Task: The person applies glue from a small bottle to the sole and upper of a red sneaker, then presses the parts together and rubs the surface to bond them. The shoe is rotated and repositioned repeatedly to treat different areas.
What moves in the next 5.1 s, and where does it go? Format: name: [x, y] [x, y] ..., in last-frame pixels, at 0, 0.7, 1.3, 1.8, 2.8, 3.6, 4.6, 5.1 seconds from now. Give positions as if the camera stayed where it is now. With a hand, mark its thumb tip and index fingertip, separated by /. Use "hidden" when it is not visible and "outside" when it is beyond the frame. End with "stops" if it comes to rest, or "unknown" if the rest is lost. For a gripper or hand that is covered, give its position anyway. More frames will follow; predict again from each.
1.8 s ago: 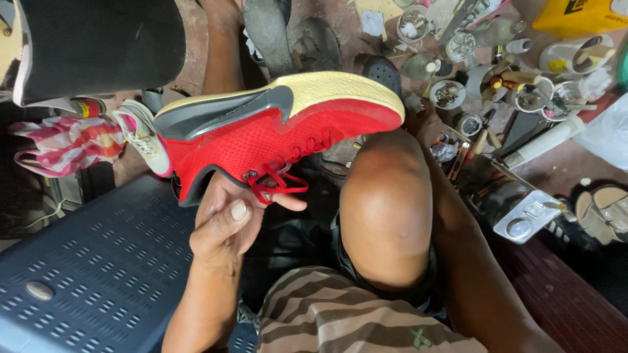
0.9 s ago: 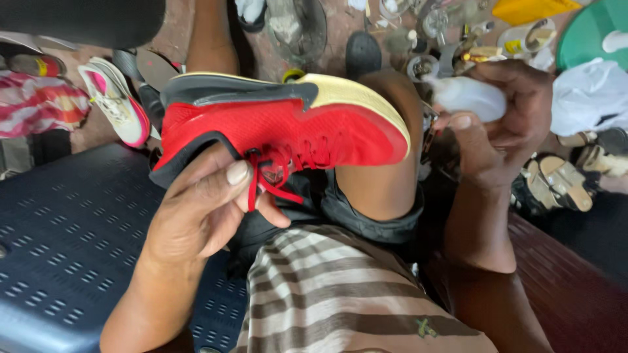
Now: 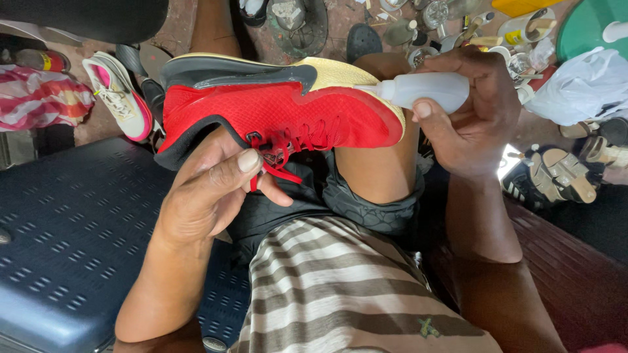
red sneaker with cream sole: [278, 112] [283, 109] [285, 108] [287, 108] [291, 107] stops
small translucent glue bottle: [424, 91] [423, 91] [432, 95] [422, 95] [436, 101] [433, 103] [437, 105] [441, 106]
left hand: [247, 153]/[286, 117] [246, 146]/[288, 119] [252, 158]/[289, 114] [255, 163]/[291, 116] stops
right hand: [419, 99]/[439, 68] [413, 99]/[441, 71] [424, 101]/[453, 71] [414, 100]/[442, 77] [426, 108]/[459, 81] [415, 113]/[457, 85] [420, 113]/[459, 83] [423, 116]/[462, 85]

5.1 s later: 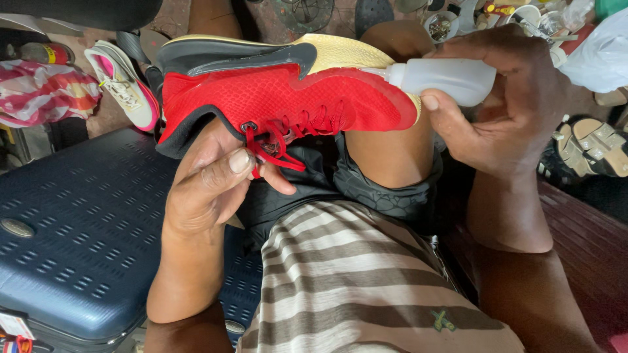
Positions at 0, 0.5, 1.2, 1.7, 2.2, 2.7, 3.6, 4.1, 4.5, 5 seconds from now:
red sneaker with cream sole: [283, 92] [283, 89] [275, 98] [281, 110] [267, 108] [252, 109] [263, 155] [268, 186] stops
small translucent glue bottle: [444, 80] [472, 93] [447, 49] [421, 64] hidden hidden hidden hidden hidden hidden
left hand: [241, 159]/[281, 107] [234, 161]/[273, 101] [231, 173]/[256, 150] [228, 160]/[262, 125] [220, 153]/[249, 135] [211, 157]/[242, 134] [240, 213]/[266, 176] [268, 227]/[284, 192] [277, 234]/[294, 201] [279, 230]/[293, 202]
right hand: [425, 93]/[467, 55] [466, 99]/[503, 64] [436, 60]/[441, 48] [416, 64]/[423, 64] [424, 41]/[432, 37] [439, 33]/[449, 28] [337, 158]/[322, 141] [319, 190]/[300, 168] [317, 190]/[302, 168] [316, 187]/[305, 164]

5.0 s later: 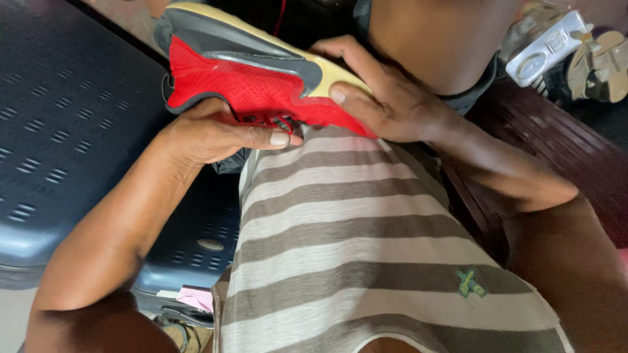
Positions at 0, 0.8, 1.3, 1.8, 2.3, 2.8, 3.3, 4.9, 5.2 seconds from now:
red sneaker with cream sole: [270, 76] [278, 86] [290, 80] [301, 71] [308, 73] [307, 71] [288, 69] [172, 26] [182, 8]
left hand: [283, 146]/[300, 109] [247, 127]/[276, 81] [227, 133]/[265, 56] [224, 117]/[290, 51] [245, 124]/[302, 55] [243, 120]/[303, 53] [249, 137]/[272, 67] [102, 95]/[132, 6] [119, 63]/outside
right hand: [336, 89]/[321, 53] [351, 86]/[329, 58] [364, 77]/[389, 20] [381, 45]/[405, 6] [393, 42]/[413, 22] [388, 56]/[419, 18] [386, 75]/[420, 1] outside [437, 4]/[431, 5]

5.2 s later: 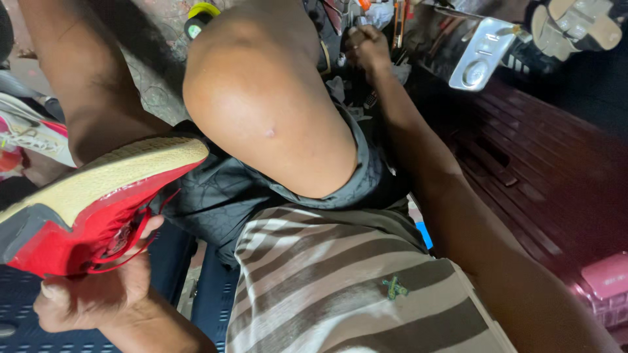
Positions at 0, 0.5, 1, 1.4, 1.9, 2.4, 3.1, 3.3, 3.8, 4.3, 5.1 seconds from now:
red sneaker with cream sole: [90, 211] [82, 197] [100, 185] [71, 218] [104, 219] [87, 244] [94, 239] [94, 238] [98, 239] [100, 243] [101, 237]
folded reddish-brown sandpaper: hidden hidden hidden hidden [289, 160] [230, 168] [218, 169] [263, 170] [224, 154] [194, 153] [207, 189]
left hand: [46, 290]/[58, 215] [40, 270]/[54, 202] [62, 251]/[69, 200] [54, 287]/[68, 219] [97, 250]/[128, 206] [78, 266]/[121, 212] [106, 264]/[143, 216] [91, 262]/[123, 213] [99, 268]/[129, 215] [104, 275]/[134, 219] [147, 268]/[158, 223]
right hand: [354, 27]/[350, 29] [341, 38]/[347, 39] [305, 4]/outside outside [289, 160]/[294, 145] [236, 176]/[248, 171] [232, 174]/[240, 169] [270, 174]/[279, 166] [243, 168]/[244, 153] [221, 165]/[228, 156] [218, 191]/[198, 183]

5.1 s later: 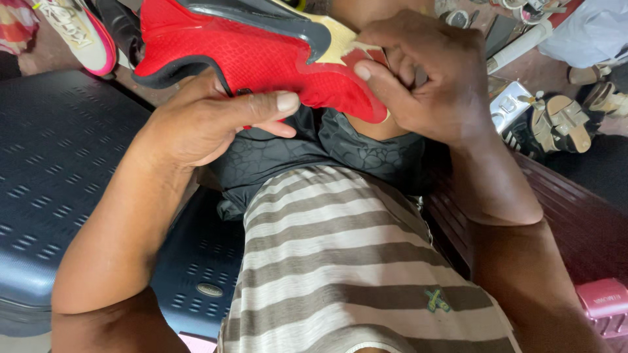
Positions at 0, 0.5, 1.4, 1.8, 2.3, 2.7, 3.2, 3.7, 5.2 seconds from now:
red sneaker with cream sole: [260, 57] [262, 63] [266, 55] [280, 57] [341, 107] [333, 71] [322, 68] [340, 53] [353, 35]
folded reddish-brown sandpaper: [365, 59] [355, 77] [377, 78] [445, 85] [415, 96] [389, 106] [393, 34] outside hidden
left hand: [284, 103]/[298, 78] [301, 126]/[309, 102] [283, 113]/[294, 95] [209, 86]/[248, 48] [196, 144]/[287, 113] [241, 165]/[302, 129] [304, 286]/[301, 141] [364, 277]/[357, 147] [323, 160]/[316, 114]
right hand: [366, 69]/[371, 45] [355, 81]/[361, 60] [378, 86]/[384, 67] [475, 60]/[473, 44] [406, 140]/[376, 25] [420, 100]/outside [371, 9]/outside outside [399, 49]/outside

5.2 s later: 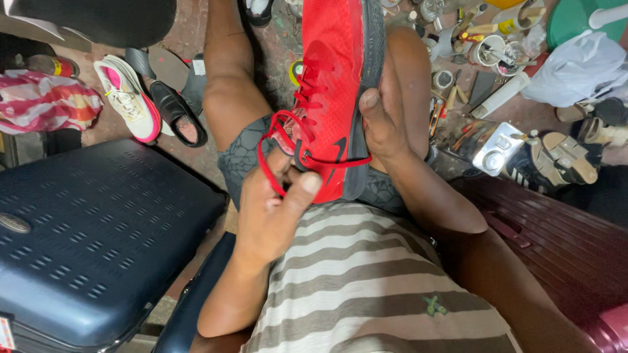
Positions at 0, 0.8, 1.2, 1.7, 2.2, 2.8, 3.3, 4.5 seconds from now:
red sneaker with cream sole: [339, 93] [323, 92] [320, 97] [293, 92] [271, 82] [270, 72] [284, 70] [299, 69]
folded reddish-brown sandpaper: hidden hidden hidden [371, 75] [330, 137] [317, 148] [328, 134] [355, 138]
left hand: [322, 181]/[316, 150] [309, 179]/[325, 133] [317, 191]/[330, 140] [274, 156]/[300, 118] [272, 149]/[289, 145] [283, 147]/[296, 136] [330, 150]/[332, 131] [275, 146]/[316, 93]
right hand: [370, 99]/[362, 34] [362, 90]/[329, 49] [374, 79]/[353, 44] [346, 90]/[351, 60] [300, 141]/[303, 115] [296, 138]/[292, 129] [307, 130]/[310, 122] [317, 139]/[321, 135]

